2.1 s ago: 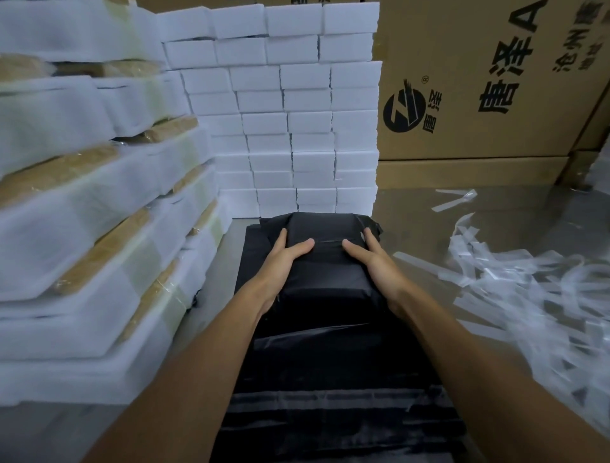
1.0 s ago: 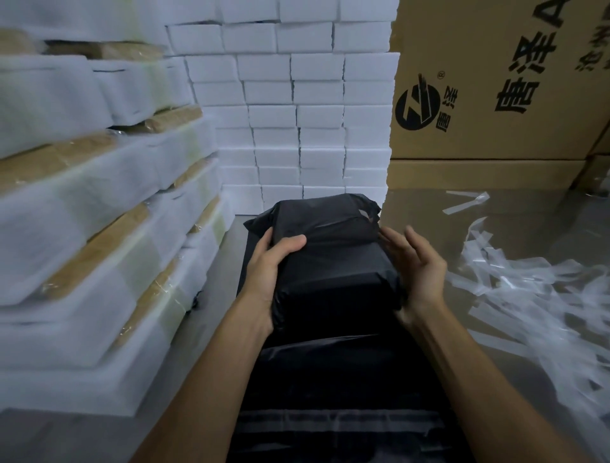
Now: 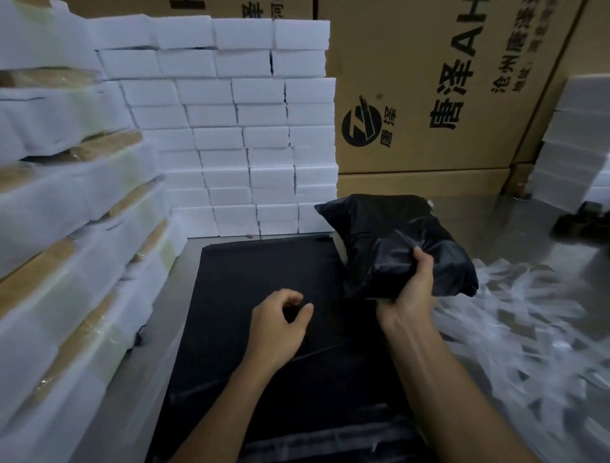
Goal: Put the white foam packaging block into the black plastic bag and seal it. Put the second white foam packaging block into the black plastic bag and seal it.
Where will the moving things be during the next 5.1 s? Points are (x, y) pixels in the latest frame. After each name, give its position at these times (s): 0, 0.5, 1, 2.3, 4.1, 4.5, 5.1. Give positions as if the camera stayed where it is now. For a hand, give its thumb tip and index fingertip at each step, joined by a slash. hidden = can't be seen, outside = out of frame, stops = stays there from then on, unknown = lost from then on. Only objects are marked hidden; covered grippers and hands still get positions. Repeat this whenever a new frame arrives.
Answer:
sealed black plastic parcel: (398, 244) (378, 218) (370, 199) (380, 213) stops
white foam block with wooden frame: hidden hidden hidden hidden outside outside (257, 275)
left hand: (311, 303)/(308, 297) (304, 302)/(309, 310) (309, 301)/(312, 310) (309, 306)/(312, 315) (212, 355)/(196, 340) (210, 353)/(194, 328) (220, 362)/(216, 357)
right hand: (405, 245)/(403, 263) (380, 214)/(382, 229) (366, 193)/(379, 212) (316, 290)/(329, 273) outside outside (293, 336)/(303, 227)

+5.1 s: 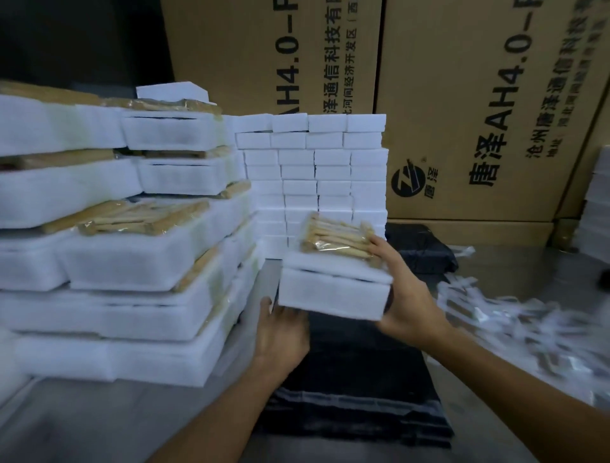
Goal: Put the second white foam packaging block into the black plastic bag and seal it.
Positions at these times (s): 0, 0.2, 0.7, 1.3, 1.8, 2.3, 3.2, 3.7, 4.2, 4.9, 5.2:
white foam block with wooden frame: (336, 269) (366, 293) (375, 295) (375, 306) (344, 307) (398, 319) (423, 314) (417, 309) (382, 399) (388, 404) (387, 374)
black plastic mailer bag: (348, 344) (348, 344) (348, 344) (348, 344) (348, 344) (307, 325) (314, 322) (313, 320) (318, 291) (319, 289) (314, 286)
left hand: (296, 339)/(295, 333) (303, 271)/(310, 296) (346, 286)/(335, 283) (313, 327)/(301, 318) (304, 354)/(301, 336) (305, 376)/(298, 355) (300, 362)/(309, 354) (307, 334)/(301, 336) (294, 323)/(304, 346) (330, 327)/(341, 319) (286, 346)/(328, 303)
right hand: (354, 314)/(368, 241) (381, 336)/(399, 268) (414, 276)/(384, 288) (397, 309)/(400, 289) (363, 306)/(368, 290) (430, 319)/(409, 316) (460, 318)/(427, 313) (462, 315)/(428, 311) (446, 375)/(411, 371) (449, 374)/(428, 382) (435, 341)/(416, 355)

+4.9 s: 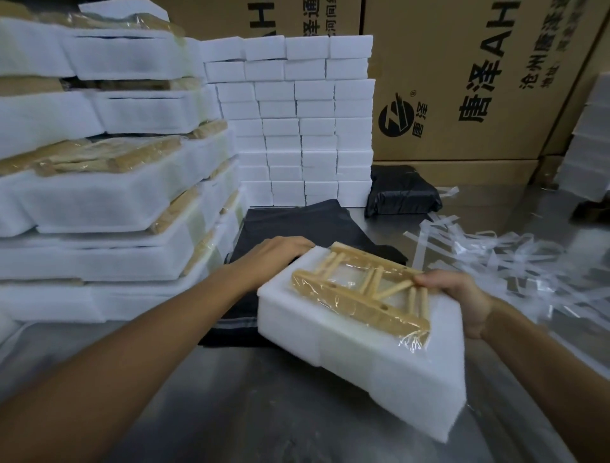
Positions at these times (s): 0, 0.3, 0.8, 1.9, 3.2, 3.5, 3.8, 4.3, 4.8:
white foam block with wooden frame: (367, 323) (368, 300) (365, 309) (337, 292) (330, 295) (331, 292) (323, 283) (298, 278) (288, 269)
black plastic mailer bag: (303, 229) (299, 227) (303, 241) (286, 230) (295, 240) (298, 238) (297, 233) (300, 243) (292, 237)
left hand: (314, 263)/(325, 255) (272, 283)/(312, 240) (279, 275)/(308, 225) (283, 272)/(315, 241) (295, 337)/(274, 280) (293, 346)/(278, 278) (294, 327)/(271, 282) (270, 280)/(250, 295) (265, 282)/(251, 284)
right hand: (424, 291)/(405, 303) (413, 268)/(396, 282) (402, 280)/(391, 289) (348, 264)/(350, 242) (359, 333)/(356, 269) (362, 341)/(344, 261) (348, 323)/(340, 278) (347, 270)/(359, 269) (293, 289)/(315, 217)

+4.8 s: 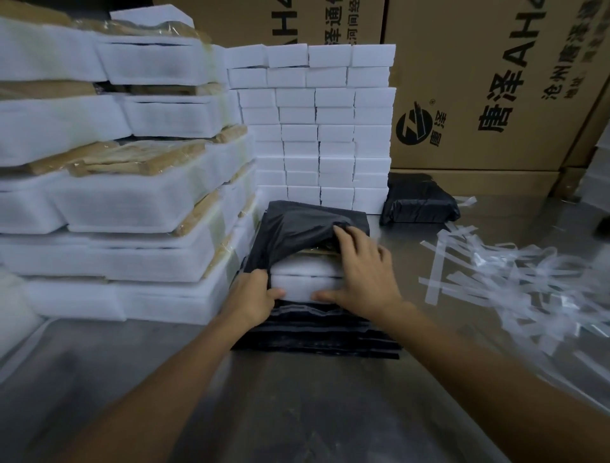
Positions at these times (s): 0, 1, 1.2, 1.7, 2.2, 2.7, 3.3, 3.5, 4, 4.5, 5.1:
black plastic mailer bag: (310, 243) (321, 252) (324, 252) (309, 254) (305, 258) (316, 260) (320, 267) (322, 271) (325, 281) (321, 280) (322, 288)
left hand: (282, 287)/(268, 289) (322, 258)/(305, 227) (313, 255)/(296, 222) (265, 270)/(272, 272) (267, 280)/(272, 278) (290, 274)/(283, 271) (268, 295)/(278, 277) (254, 319)/(272, 286) (251, 346)/(266, 321) (301, 279)/(282, 279) (314, 206)/(301, 189)
right hand: (312, 295)/(336, 224) (339, 265)/(351, 276) (343, 272)/(350, 278) (304, 270)/(322, 230) (324, 271)/(326, 237) (356, 275)/(355, 239) (389, 307)/(366, 269) (402, 320)/(381, 306) (406, 336)/(392, 324) (348, 286)/(359, 263) (339, 225)/(346, 211)

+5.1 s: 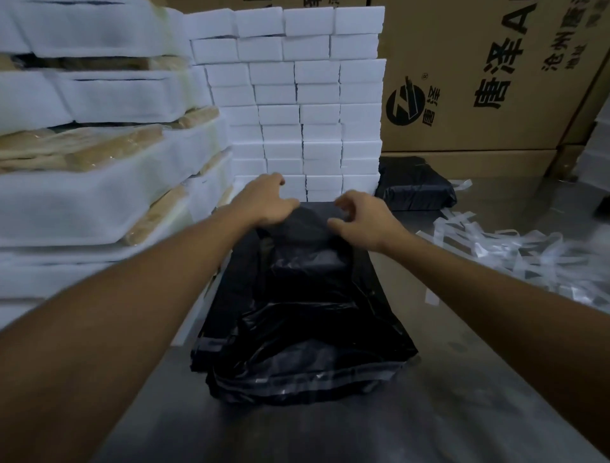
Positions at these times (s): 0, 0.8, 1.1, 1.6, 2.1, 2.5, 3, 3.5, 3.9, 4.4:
black plastic mailer bag: (310, 291) (315, 296) (317, 297) (316, 298) (315, 293) (315, 292) (319, 290) (316, 275) (314, 276) (312, 270)
translucent adhesive liner strip: (310, 380) (319, 400) (322, 397) (320, 388) (317, 383) (322, 378) (324, 368) (319, 330) (385, 272) hidden
left hand: (298, 198)/(282, 179) (304, 214)/(291, 219) (314, 237)/(275, 223) (315, 263)/(273, 231) (287, 296)/(257, 283) (235, 310)/(267, 298) (231, 324)/(270, 302) (245, 314)/(255, 318) (255, 273)/(240, 311) (243, 240)/(254, 241)
right hand: (327, 219)/(334, 203) (308, 215)/(309, 224) (306, 209)/(327, 221) (335, 225)/(343, 218) (343, 291)/(368, 275) (397, 307)/(360, 293) (375, 293)/(365, 286) (381, 296)/(373, 288) (384, 284)/(372, 275) (379, 230)/(379, 236)

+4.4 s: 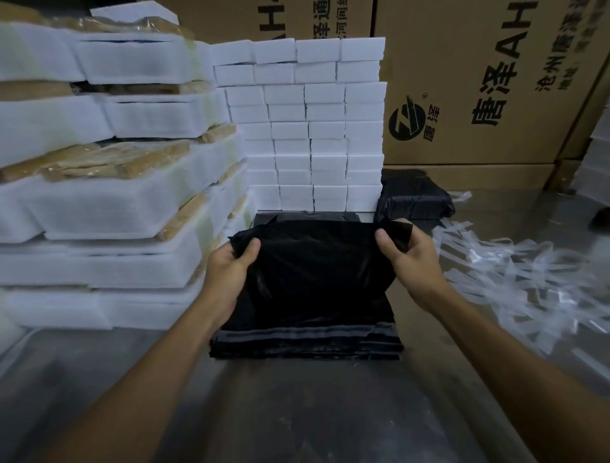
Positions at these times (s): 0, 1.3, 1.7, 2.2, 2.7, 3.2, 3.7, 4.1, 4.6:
translucent adhesive liner strip: hidden (318, 235) (310, 252) (334, 247) (331, 250) (327, 230) (428, 229) (430, 245) hidden
left hand: (256, 240)/(266, 241) (252, 245)/(245, 241) (247, 256)/(234, 253) (238, 268)/(235, 243) (238, 262)/(233, 236) (232, 264)/(232, 237) (232, 265)/(232, 239) (235, 260)/(235, 236) (236, 249)/(240, 231)
right hand: (376, 233)/(375, 238) (379, 221)/(382, 231) (381, 257)/(384, 257) (252, 261)/(253, 245) (241, 249)/(242, 254) (337, 227)/(327, 217) (439, 229)/(424, 220) (427, 261)/(429, 237) (386, 280)/(379, 262)

